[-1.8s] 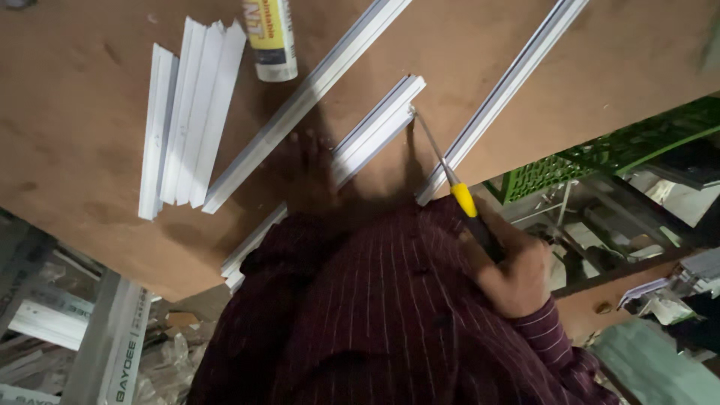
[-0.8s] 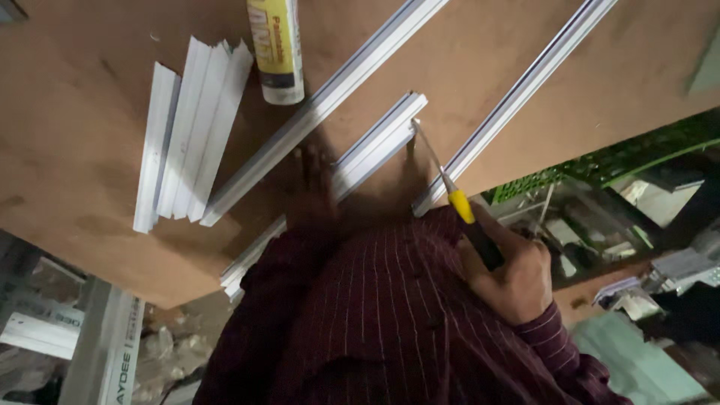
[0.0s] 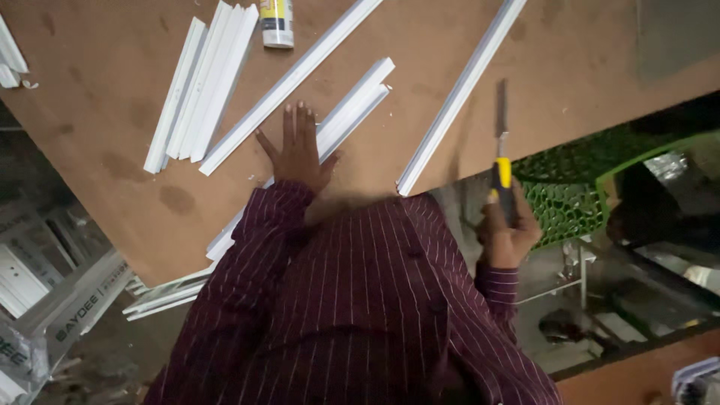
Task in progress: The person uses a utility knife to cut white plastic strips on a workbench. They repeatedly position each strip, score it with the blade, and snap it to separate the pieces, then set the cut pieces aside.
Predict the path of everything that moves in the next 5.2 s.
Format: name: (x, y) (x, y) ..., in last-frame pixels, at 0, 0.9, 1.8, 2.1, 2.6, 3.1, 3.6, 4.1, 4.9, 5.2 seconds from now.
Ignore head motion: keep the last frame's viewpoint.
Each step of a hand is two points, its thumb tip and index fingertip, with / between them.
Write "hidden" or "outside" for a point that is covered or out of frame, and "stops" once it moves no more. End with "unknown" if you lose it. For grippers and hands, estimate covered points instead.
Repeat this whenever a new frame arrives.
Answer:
chisel with yellow and black handle: (503, 169) (548, 159) (530, 155) (523, 154) (527, 157) (529, 153) (522, 158) (523, 154) (514, 147) (500, 143)
white plastic strip: (302, 174) (313, 164) (315, 165) (317, 163) (359, 127) (291, 81) (194, 18) (249, 59) (322, 173) (324, 181)
white plastic strip: (302, 158) (315, 141) (317, 146) (315, 145) (333, 157) stops
left hand: (339, 152)/(307, 109) (331, 157)/(313, 129) (338, 155)/(328, 125) (337, 146)/(333, 117) (364, 126)/(350, 114) outside (113, 127)/(85, 103) (182, 148)/(155, 136) (271, 209)/(268, 201) (279, 212)/(284, 211)
right hand: (491, 200)/(507, 178) (537, 183)/(551, 164) (522, 180)/(535, 161) (516, 181)/(526, 161) (519, 184)/(531, 163) (521, 176)/(533, 158) (517, 184)/(526, 164) (517, 182)/(528, 159) (509, 174)/(521, 151) (498, 173)/(508, 147)

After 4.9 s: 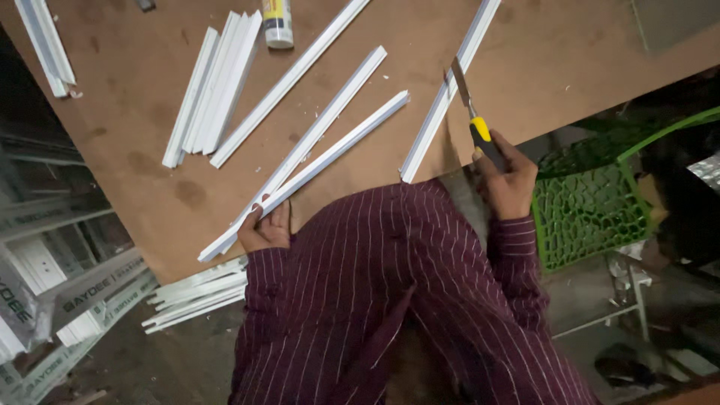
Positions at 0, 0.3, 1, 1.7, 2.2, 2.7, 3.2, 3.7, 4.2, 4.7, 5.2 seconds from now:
chisel with yellow and black handle: (479, 128) (464, 125) (450, 140) (455, 148) (451, 145) (451, 148) (451, 146) (451, 145) (450, 147) (447, 144) (443, 149)
white plastic strip: (306, 175) (310, 183) (321, 185) (318, 172) (313, 176) (314, 173) (308, 170) (312, 173) stops
white plastic strip: (297, 154) (297, 154) (297, 154) (297, 154) (297, 154) (297, 154) (296, 140) stops
left hand: (257, 210)/(256, 203) (264, 213)/(274, 215) (307, 204)/(293, 208) (346, 164)/(341, 148) (340, 162)/(338, 146) (338, 157)/(337, 143) (330, 150)/(333, 139) (341, 159)/(339, 134) stops
right hand: (476, 155)/(488, 133) (464, 154)/(474, 130) (454, 167)/(463, 141) (458, 177)/(470, 150) (455, 174)/(467, 146) (453, 173)/(465, 147) (454, 173)/(465, 145) (453, 172)/(467, 146) (452, 173)/(466, 146) (450, 173)/(462, 144) (449, 178)/(461, 147)

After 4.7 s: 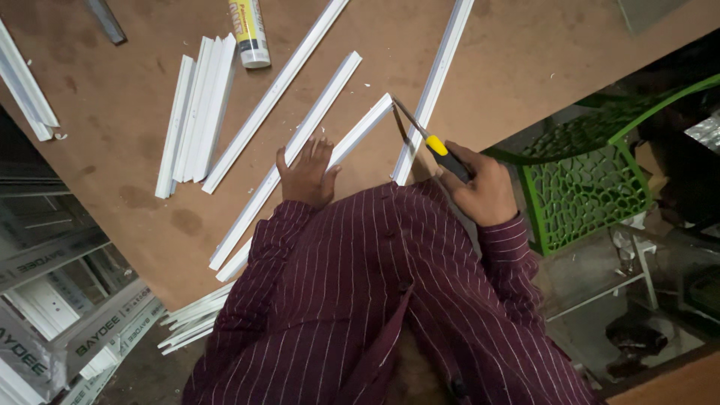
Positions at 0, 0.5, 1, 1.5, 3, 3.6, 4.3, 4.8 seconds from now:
chisel with yellow and black handle: (435, 144) (432, 150) (444, 148) (436, 149) (437, 149) (436, 149) (426, 151) (416, 139)
right hand: (441, 172)/(450, 142) (440, 178)/(449, 146) (450, 177)/(458, 146) (446, 178)/(453, 149) (445, 179)/(452, 149) (442, 178)/(451, 148) (431, 177)/(437, 147) (422, 165)/(429, 140)

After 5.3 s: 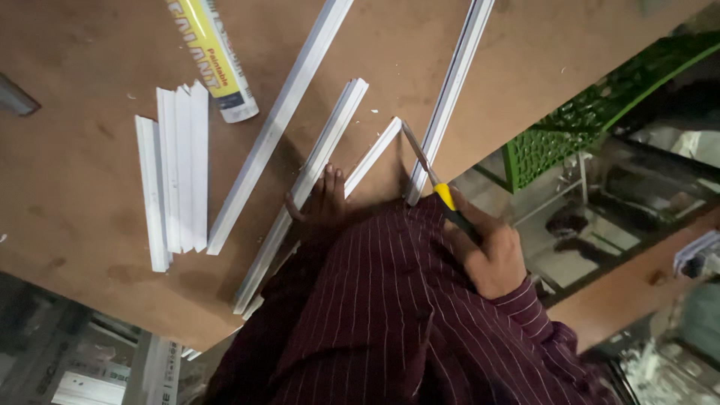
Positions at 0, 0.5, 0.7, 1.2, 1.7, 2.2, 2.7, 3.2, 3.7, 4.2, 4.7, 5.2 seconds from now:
chisel with yellow and black handle: (443, 195) (437, 187) (430, 190) (424, 191) (480, 200) (550, 208) (502, 198) (498, 198) (495, 196) (497, 197) (496, 206) (476, 205)
white plastic strip: (323, 219) (322, 214) (318, 218) (317, 224) (323, 228) (326, 225) (317, 210) (324, 216) (325, 215) (329, 214) (237, 207) (257, 225)
left hand: (352, 192)/(338, 172) (339, 183)/(337, 170) (339, 180)/(337, 171) (345, 195)/(338, 180) (347, 199)/(340, 177) (354, 202)/(336, 174) (334, 193)/(321, 185) (337, 198)/(327, 187) (320, 198)/(328, 176) (342, 199)/(332, 191) (220, 179)/(179, 166) (220, 236)/(173, 238)
right hand: (455, 232)/(458, 192) (443, 223)/(449, 185) (436, 224)/(443, 188) (431, 225)/(440, 191) (488, 233)/(492, 202) (548, 235)/(551, 210) (502, 220)/(507, 195) (497, 219)/(503, 191) (493, 215)/(501, 188) (497, 218)/(502, 190) (498, 225)/(496, 195) (480, 223)/(481, 196)

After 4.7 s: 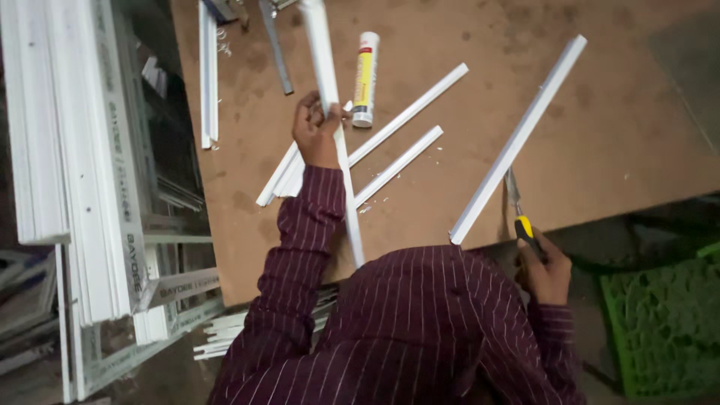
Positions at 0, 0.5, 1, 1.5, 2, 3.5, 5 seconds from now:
chisel with yellow and black handle: (523, 225) (506, 226) (502, 231) (509, 219) (505, 218) (538, 223) (530, 221)
white plastic strip: (336, 133) (335, 162) (341, 242) (359, 241) (360, 238) (361, 190) (359, 190)
white plastic strip: (363, 196) (363, 196) (363, 196) (363, 196) (363, 196) (347, 187) (347, 184)
left hand: (338, 107)/(324, 92) (316, 156)/(294, 141) (312, 254)/(310, 252) (337, 252)/(344, 263) (360, 251)/(352, 246) (376, 204)/(362, 187) (466, 234)/(458, 210)
right hand: (521, 239)/(526, 220) (506, 240)/(513, 222) (504, 239)/(510, 224) (514, 228)/(512, 217) (507, 225)/(508, 216) (535, 240)/(547, 223) (523, 238)/(539, 218)

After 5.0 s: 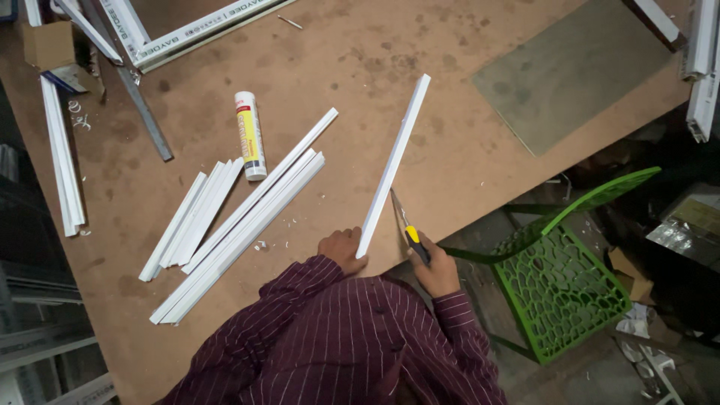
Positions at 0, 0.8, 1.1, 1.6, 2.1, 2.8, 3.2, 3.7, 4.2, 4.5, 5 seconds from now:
chisel with yellow and black handle: (412, 234) (411, 232) (410, 233) (412, 234) (419, 234) (418, 244) (411, 250) (404, 253) (398, 257) (398, 259) (397, 271)
long white plastic strip: (394, 165) (313, 209) (291, 235) (289, 241) (269, 264) (260, 302) (261, 297) (266, 299) (268, 301) (270, 299) (280, 310)
left hand: (365, 257)/(355, 236) (242, 283)/(235, 276) (214, 289)/(201, 280) (303, 242)/(297, 224) (281, 266)/(278, 254) (312, 279)/(281, 243) (319, 268)/(293, 233) (323, 269)/(297, 235) (326, 271)/(299, 237) (327, 269)/(301, 234) (328, 287)/(301, 249)
right hand: (408, 250)/(419, 230) (409, 247)/(417, 226) (409, 248)/(416, 226) (409, 248)/(418, 228) (415, 249)/(425, 227) (417, 261)/(424, 240) (413, 267)/(420, 247) (407, 271)/(412, 251) (401, 275)/(405, 255) (401, 275)/(406, 257) (401, 289)/(406, 269)

